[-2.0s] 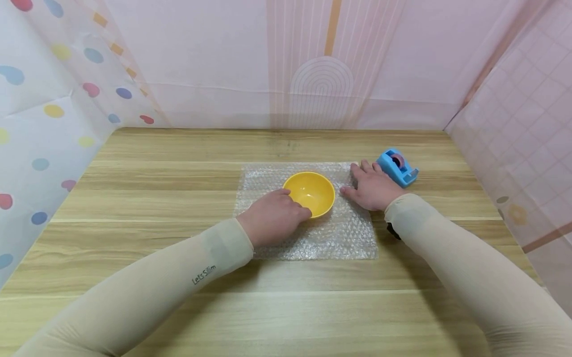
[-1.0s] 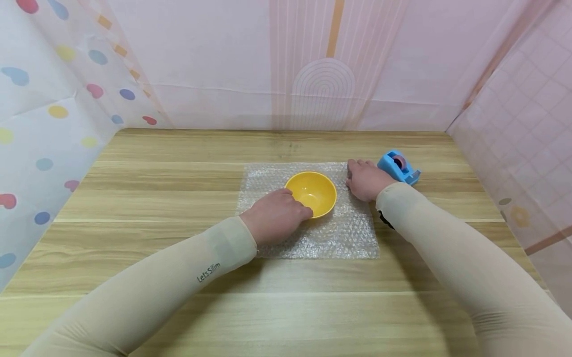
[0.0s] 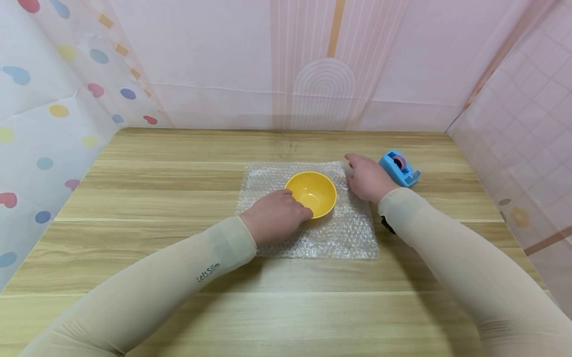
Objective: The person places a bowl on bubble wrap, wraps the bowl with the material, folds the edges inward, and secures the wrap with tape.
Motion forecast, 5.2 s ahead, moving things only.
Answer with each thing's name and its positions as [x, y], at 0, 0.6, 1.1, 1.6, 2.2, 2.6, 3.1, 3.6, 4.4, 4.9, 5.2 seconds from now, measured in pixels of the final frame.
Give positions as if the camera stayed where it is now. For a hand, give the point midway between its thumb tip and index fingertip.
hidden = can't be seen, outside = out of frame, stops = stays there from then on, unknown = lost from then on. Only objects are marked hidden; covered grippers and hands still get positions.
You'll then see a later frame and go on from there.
left hand: [288, 221] [288, 220] [288, 220] [288, 219] [291, 217] [281, 210] stops
right hand: [333, 166] [336, 178] [324, 171] [317, 176] [303, 185] [300, 190] [300, 199] [298, 202] [293, 212] [300, 207] [301, 208]

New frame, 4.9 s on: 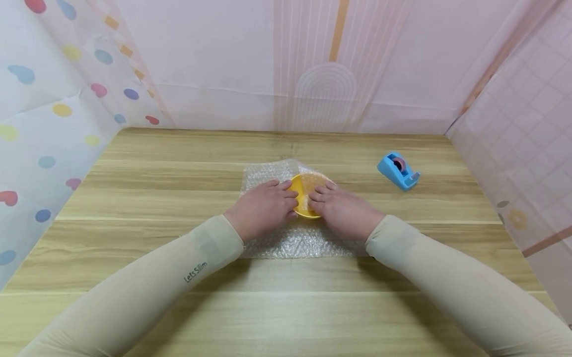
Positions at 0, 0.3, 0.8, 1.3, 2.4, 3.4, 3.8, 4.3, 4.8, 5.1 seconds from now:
left hand: [283, 211] [286, 208] [284, 197] [256, 176] [245, 177] [247, 176] [251, 176] [252, 167] [247, 167] [246, 170]
right hand: [301, 207] [302, 208] [301, 208] [301, 209] [292, 212] stops

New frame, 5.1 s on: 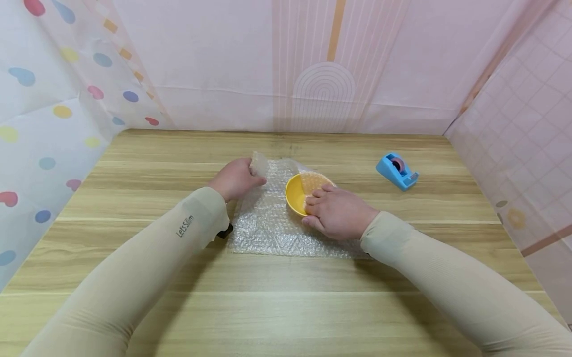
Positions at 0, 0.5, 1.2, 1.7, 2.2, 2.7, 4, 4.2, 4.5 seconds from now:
left hand: [245, 171] [252, 176] [264, 177] [272, 185] [269, 168] [263, 164] [294, 192] [293, 196] [294, 198]

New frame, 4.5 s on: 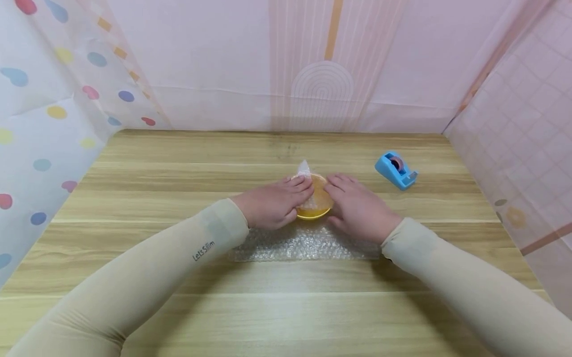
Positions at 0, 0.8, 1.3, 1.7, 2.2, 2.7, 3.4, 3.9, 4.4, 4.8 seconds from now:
left hand: [293, 198] [299, 211] [294, 215] [293, 213] [291, 215] [289, 214] [290, 213] stops
right hand: [310, 204] [315, 202] [314, 201] [315, 203] [315, 204] [312, 204] [313, 205] [321, 202] [338, 206] [347, 215]

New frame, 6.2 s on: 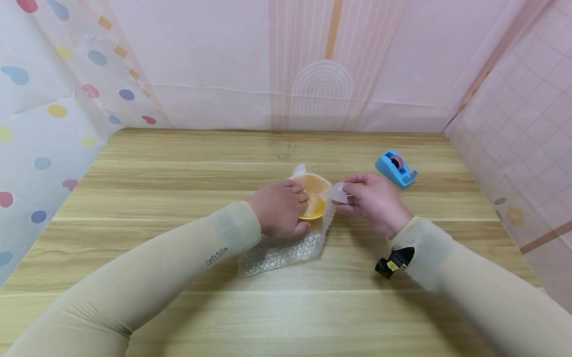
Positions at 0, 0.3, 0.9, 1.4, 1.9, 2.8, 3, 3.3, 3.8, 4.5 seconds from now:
left hand: [297, 212] [296, 213] [297, 212] [289, 218] [282, 203] stops
right hand: [329, 185] [324, 187] [312, 210] [310, 209] [310, 209] [301, 208] [299, 209] [294, 209] stops

